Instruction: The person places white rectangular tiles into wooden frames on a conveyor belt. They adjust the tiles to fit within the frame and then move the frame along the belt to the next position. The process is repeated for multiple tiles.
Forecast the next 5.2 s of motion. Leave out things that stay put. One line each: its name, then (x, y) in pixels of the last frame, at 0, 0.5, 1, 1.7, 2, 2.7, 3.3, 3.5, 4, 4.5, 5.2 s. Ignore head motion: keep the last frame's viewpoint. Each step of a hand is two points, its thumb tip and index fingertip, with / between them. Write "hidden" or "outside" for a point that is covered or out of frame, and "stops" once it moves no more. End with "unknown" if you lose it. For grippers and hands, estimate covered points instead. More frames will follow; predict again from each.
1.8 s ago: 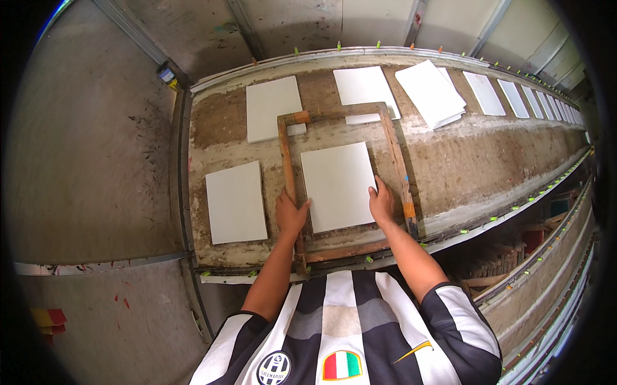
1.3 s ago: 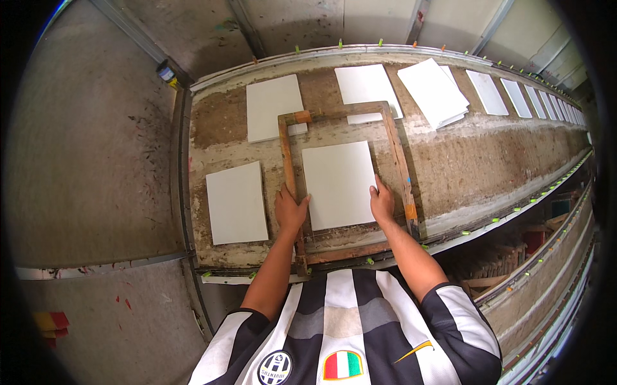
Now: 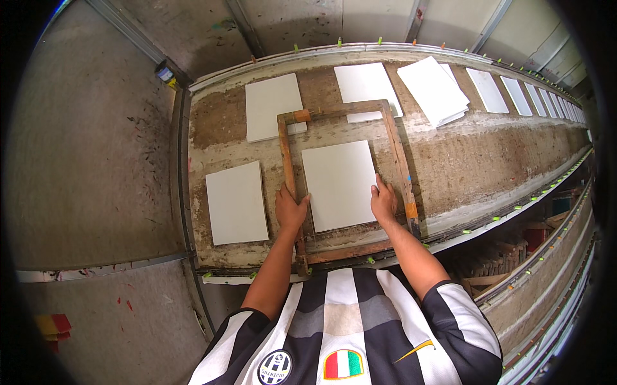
stack of white tiles: (433, 91) (433, 91) (433, 91) (433, 91) (433, 91) (436, 90) (433, 74) (439, 73) stops
left hand: (309, 197)/(281, 185) (307, 196)/(280, 183) (342, 174)/(322, 156) (341, 177)/(320, 159) (339, 178)/(316, 160) (367, 176)/(344, 157) (362, 177)/(341, 160) (354, 173)/(341, 159) (340, 178)/(328, 162) (322, 184)/(301, 166) (295, 196)/(279, 191)
right hand: (373, 189)/(377, 175) (371, 190)/(378, 178) (351, 168)/(361, 147) (342, 152)/(354, 133) (390, 125)/(402, 118) (441, 111)/(438, 118) (456, 96)/(467, 97) (414, 110)/(422, 101) (340, 168)/(349, 147) (374, 172)/(385, 147) (403, 197)/(414, 175)

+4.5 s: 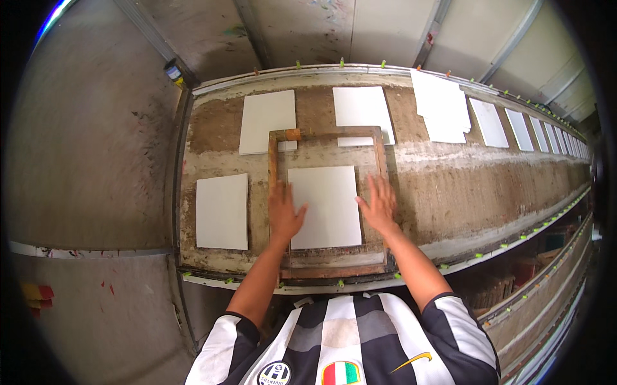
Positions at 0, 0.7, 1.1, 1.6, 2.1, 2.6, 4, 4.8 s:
wooden frame: (330, 200) (331, 202) (351, 188) (410, 185) (419, 188) (423, 194) stops
left hand: (306, 204)/(287, 184) (278, 212)/(264, 204) (297, 200)/(280, 189) (366, 196)/(347, 185) (375, 205)/(355, 196) (381, 209)/(363, 201) (383, 206)/(368, 198) (430, 173)/(420, 167)
right hand: (359, 198)/(372, 174) (385, 226)/(399, 205) (409, 209)/(422, 188) (450, 208)/(459, 189) (452, 208)/(461, 191) (457, 214)/(465, 196) (460, 208)/(468, 197) (449, 125)/(450, 131)

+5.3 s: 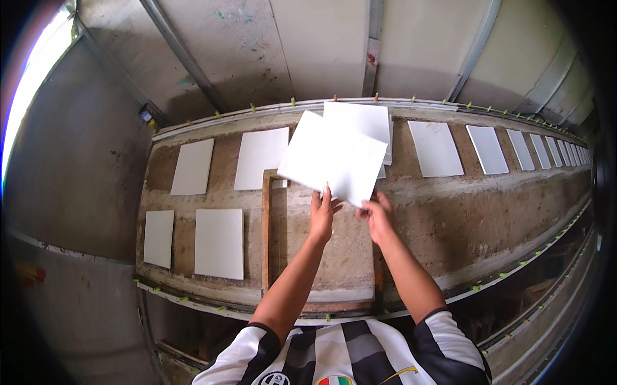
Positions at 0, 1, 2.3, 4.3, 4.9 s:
white rectangular tile: (333, 159) (313, 241) (313, 243) stops
left hand: (327, 187)/(328, 185) (283, 260)/(261, 241) (284, 260)/(282, 257) unknown
right hand: (364, 201)/(367, 192) (341, 242)/(351, 228) (340, 246)/(351, 233) (320, 220)/(338, 200) (314, 240)/(329, 217)

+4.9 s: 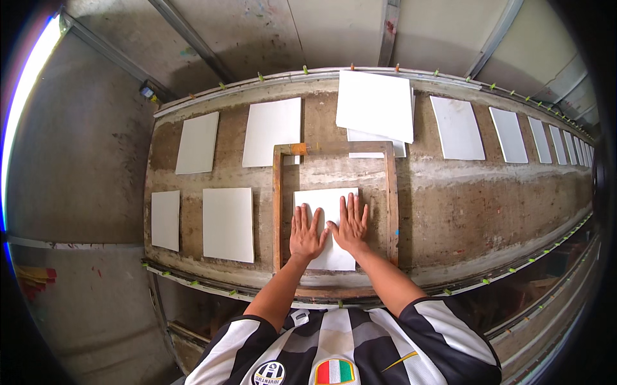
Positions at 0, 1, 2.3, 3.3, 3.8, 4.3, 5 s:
wooden frame: (335, 218) (336, 219) (368, 207) (433, 208) stops
left hand: (328, 228)/(317, 207) (296, 228)/(273, 213) (304, 230)/(291, 217) (385, 234)/(370, 221) (383, 238)/(369, 226) (384, 232)/(370, 220) (384, 230)/(370, 219)
right hand: (328, 220)/(344, 196) (382, 235)/(401, 217) (426, 234)/(439, 217) (469, 230)/(478, 216) (469, 234)/(478, 220) (468, 230)/(476, 216) (469, 227)/(476, 214)

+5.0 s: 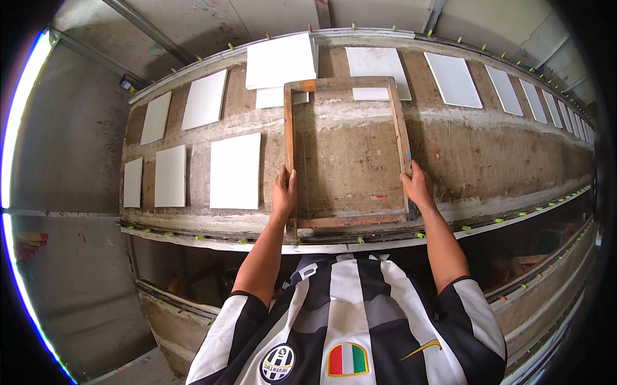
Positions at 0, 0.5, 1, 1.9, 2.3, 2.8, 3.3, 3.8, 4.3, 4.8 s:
white rectangular tile: hidden hidden hidden hidden (281, 61) (281, 63) (297, 55) (345, 109) (362, 110) (347, 149)
left hand: (294, 173)/(284, 165) (292, 179)/(281, 169) (291, 181)/(280, 170) (301, 151)/(285, 137) (310, 133)/(291, 117) (312, 132)/(292, 117) (274, 125)/(265, 122) (308, 136)/(304, 128) (317, 122)/(288, 108) (324, 164)/(308, 157)
right hand: (403, 174)/(414, 161) (402, 180)/(412, 167) (401, 181)/(412, 168) (359, 132)/(370, 119) (301, 79)/(322, 73) (303, 80)/(324, 74) (347, 53)/(349, 54) (391, 76)/(392, 71) (400, 106)/(406, 94) (373, 150)/(384, 142)

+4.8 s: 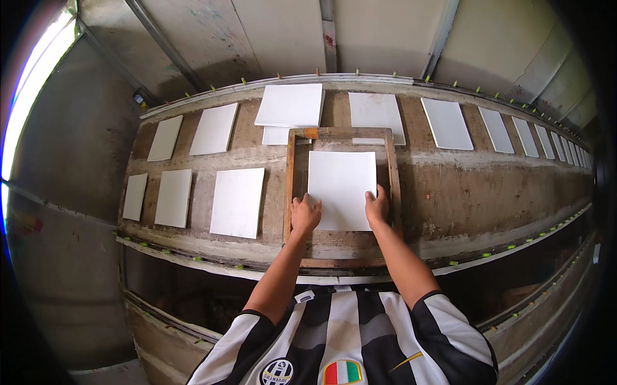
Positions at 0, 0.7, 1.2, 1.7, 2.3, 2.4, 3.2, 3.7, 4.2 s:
white rectangular tile: (342, 190) (336, 199) stops
left hand: (320, 203)/(305, 195) (315, 212)/(303, 206) (315, 211)/(303, 203) (299, 207)/(283, 202) (301, 210)/(283, 199) (301, 210)/(283, 199) (332, 211)/(322, 190) unknown
right hand: (367, 191)/(377, 184) (363, 201)/(370, 192) (364, 204)/(371, 196) (366, 203)/(372, 194) (365, 204)/(371, 195) (365, 204)/(371, 195) (363, 206)/(372, 198) (362, 208)/(370, 199) (350, 204)/(357, 186)

